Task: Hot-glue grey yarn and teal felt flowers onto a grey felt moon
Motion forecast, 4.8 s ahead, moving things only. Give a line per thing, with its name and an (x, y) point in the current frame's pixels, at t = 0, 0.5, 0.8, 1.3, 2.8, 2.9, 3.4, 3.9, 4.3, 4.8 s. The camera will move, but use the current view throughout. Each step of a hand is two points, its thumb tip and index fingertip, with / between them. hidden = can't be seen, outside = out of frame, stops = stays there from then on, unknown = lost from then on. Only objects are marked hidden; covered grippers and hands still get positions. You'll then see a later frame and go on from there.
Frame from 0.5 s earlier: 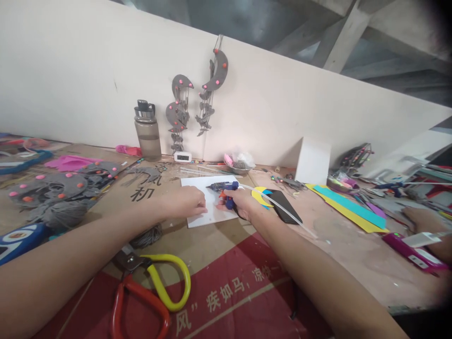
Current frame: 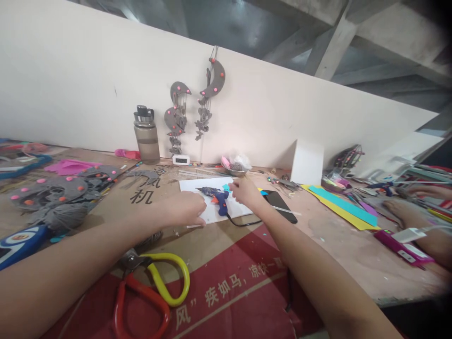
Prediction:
teal felt flower: (226, 187) (226, 187) (227, 187) (227, 186) (221, 183) (215, 184) (210, 187) (210, 194) (200, 210) (196, 213)
left hand: (204, 225)/(198, 217) (201, 227)/(197, 217) (198, 225)/(194, 217) (199, 225)/(194, 218) (211, 193)/(209, 193) (214, 193)/(211, 194) (213, 190)/(209, 195) (209, 196)/(203, 201) (201, 210)/(193, 216) (197, 212)/(184, 212)
right hand: (232, 183)/(232, 189) (227, 190)/(226, 183) (225, 194)/(232, 191) (226, 190)/(229, 187) (218, 184)/(224, 183) (213, 187)/(220, 186) (214, 181)/(212, 189) (237, 183)/(236, 182) (237, 189)/(233, 184) (238, 189)/(233, 186)

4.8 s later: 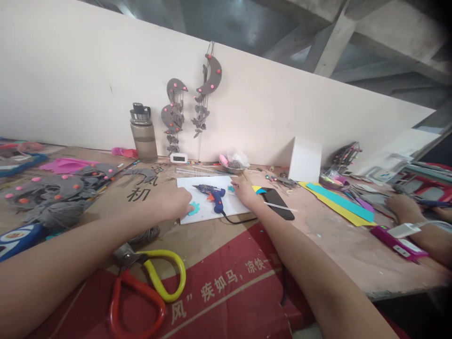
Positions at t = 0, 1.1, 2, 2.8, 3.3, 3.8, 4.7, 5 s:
small grey yarn bundle: (145, 235) (125, 232) (144, 192) (135, 177) (126, 172) (142, 200) (140, 209) (140, 209)
grey yarn strand: hidden hidden hidden (157, 194) (186, 158) (188, 146) (146, 176) (121, 165)
left hand: (194, 209)/(181, 209) (151, 182)/(143, 191) (154, 193)/(159, 186) (145, 175)/(147, 172) (137, 172)/(137, 171) (134, 210)/(146, 204) (112, 150)/(113, 156) (93, 140)/(93, 145)
right hand: (235, 187)/(230, 184) (141, 246)/(131, 229) (157, 183)/(160, 187) (162, 182)/(161, 188) (191, 157)/(191, 160) (198, 145)/(196, 148) (166, 173)/(164, 178) (148, 210)/(146, 207)

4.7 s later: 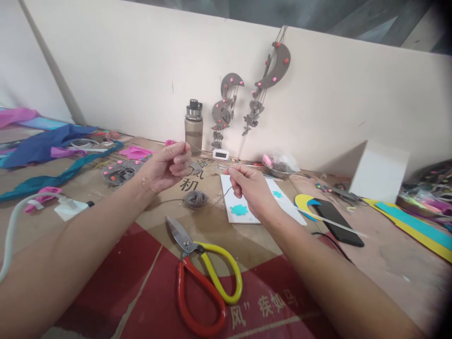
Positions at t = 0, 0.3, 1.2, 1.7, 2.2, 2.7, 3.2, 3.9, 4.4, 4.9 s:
grey yarn strand: (210, 170) (189, 158) (174, 157) (185, 163) (208, 168) (214, 180) hidden hidden (210, 182) (212, 171)
left hand: (185, 143)/(187, 149) (171, 133)/(174, 137) (169, 138)/(171, 143) (176, 143)/(175, 150) (191, 151)/(192, 168) (208, 163)/(208, 176) (211, 179)/(202, 185) (193, 154)/(191, 161) (208, 165)/(208, 173) (205, 158)/(201, 154)
right hand: (228, 170)/(224, 175) (207, 204)/(204, 200) (183, 148)/(179, 152) (199, 171)/(196, 173) (220, 182)/(219, 185) (215, 192)/(216, 179) (176, 217)/(174, 217) (188, 230)/(181, 225) (216, 187)/(216, 179) (224, 178)/(223, 182)

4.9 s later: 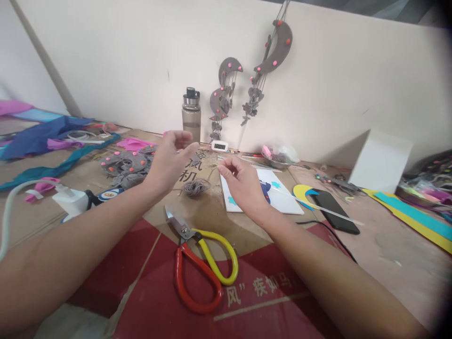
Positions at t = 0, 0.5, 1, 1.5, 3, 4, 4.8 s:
grey yarn strand: (208, 160) (215, 167) (205, 181) (202, 178) (200, 177) stops
left hand: (201, 147)/(197, 143) (216, 169)/(209, 173) (203, 158)/(199, 164) (200, 156)/(196, 162) stops
right hand: (220, 167)/(219, 170) (220, 167)/(220, 166) (220, 200)/(220, 202) (216, 193)/(215, 194) (214, 199)/(210, 200) (235, 253)/(225, 282) (241, 237)/(239, 242)

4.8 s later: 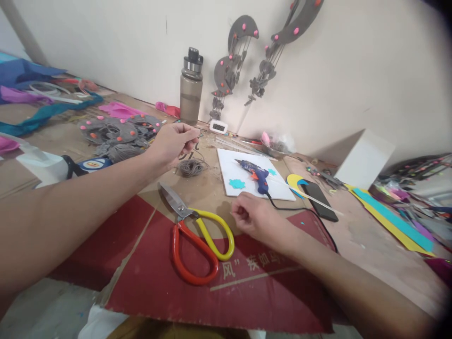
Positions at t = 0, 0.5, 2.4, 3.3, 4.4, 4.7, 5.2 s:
grey yarn strand: (199, 153) (198, 151) (177, 127) hidden (207, 161) hidden hidden
red and yellow scissors: (196, 230) (196, 230) (196, 230) (257, 183) (276, 168) stops
left hand: (201, 133)/(197, 136) (201, 133)/(196, 137) (178, 109)/(172, 113) (190, 129)/(187, 134) (203, 158)/(200, 155) (191, 163)/(194, 163) (194, 146)/(191, 139)
right hand: (238, 218)/(236, 222) (212, 330)/outside outside (272, 203)/(266, 183) (228, 218)/(219, 217) (236, 202)/(232, 201) (235, 202)/(228, 200)

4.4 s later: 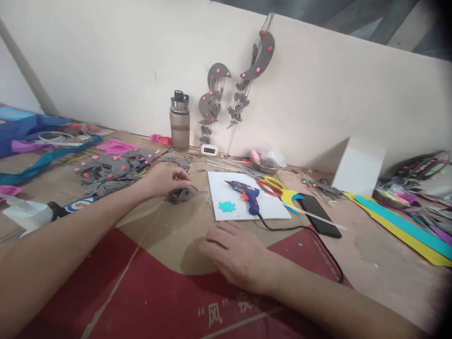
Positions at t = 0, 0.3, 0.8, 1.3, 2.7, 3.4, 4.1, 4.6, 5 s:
grey yarn strand: (194, 187) hidden hidden hidden hidden hidden (183, 214) (190, 218) (206, 215)
left hand: (189, 186)/(188, 182) (179, 191)/(183, 190) (179, 175)/(178, 168) (172, 153)/(171, 158) (186, 165)/(196, 175) (204, 183)/(211, 203) (197, 181)/(195, 187) (208, 196)/(209, 207) (209, 214)/(214, 209)
right hand: (213, 250)/(205, 249) (224, 229)/(221, 228) (222, 230)/(215, 227) (198, 188)/(195, 187) (177, 227)/(167, 227) (199, 209)/(200, 213) (193, 229)/(192, 233) (196, 227)/(195, 232) (201, 218)/(203, 226)

